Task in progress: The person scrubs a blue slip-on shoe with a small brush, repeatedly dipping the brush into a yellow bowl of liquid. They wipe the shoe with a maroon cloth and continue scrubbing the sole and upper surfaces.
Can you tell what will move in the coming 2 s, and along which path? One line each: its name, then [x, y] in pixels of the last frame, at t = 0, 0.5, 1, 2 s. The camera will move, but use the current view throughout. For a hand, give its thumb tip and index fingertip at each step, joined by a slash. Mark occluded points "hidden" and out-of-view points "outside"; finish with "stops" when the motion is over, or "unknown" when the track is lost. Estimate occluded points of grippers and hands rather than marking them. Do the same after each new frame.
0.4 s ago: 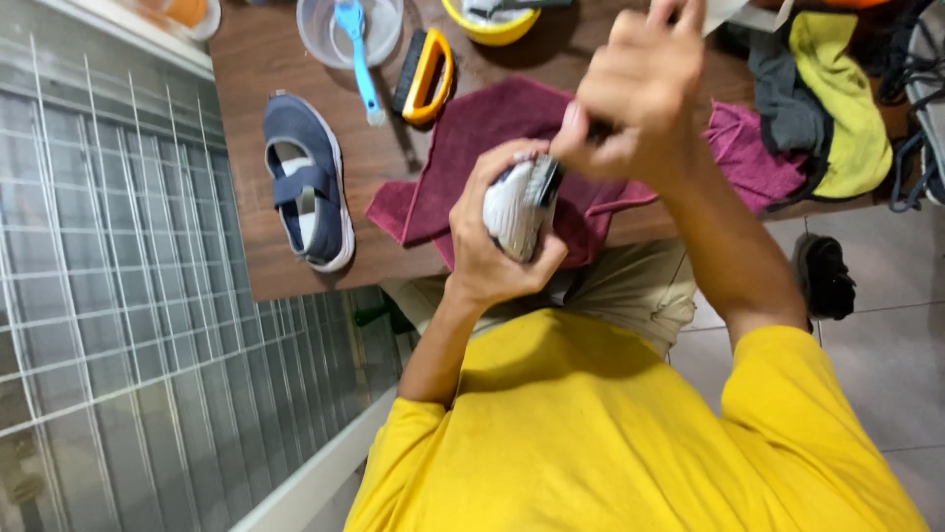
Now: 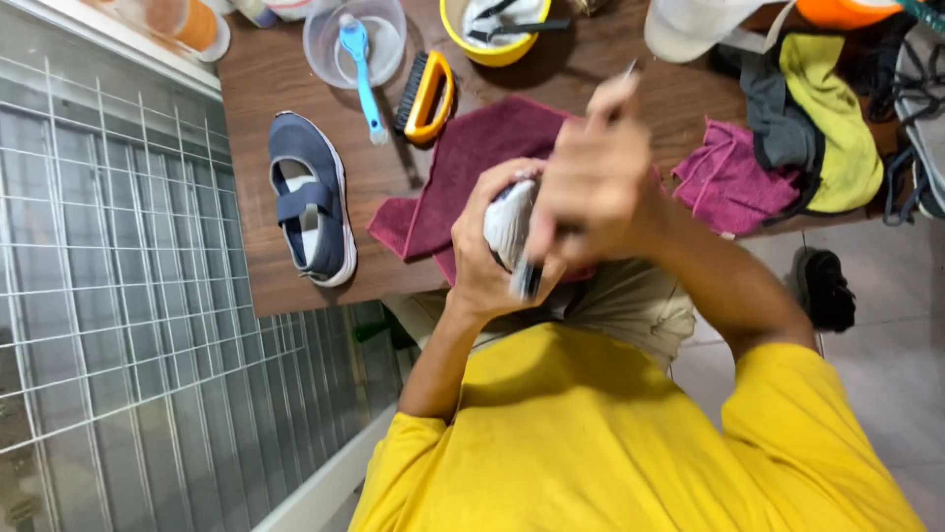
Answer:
small black brush with white bristles: [569, 192] [599, 143] [562, 189] [565, 203]
left hand: [543, 230]/[529, 169] [533, 245]/[509, 167] [537, 264]/[515, 185] [547, 259]/[512, 170]
right hand: [545, 188]/[578, 203] [580, 114]/[617, 143] [542, 179]/[570, 185] [532, 230]/[566, 214]

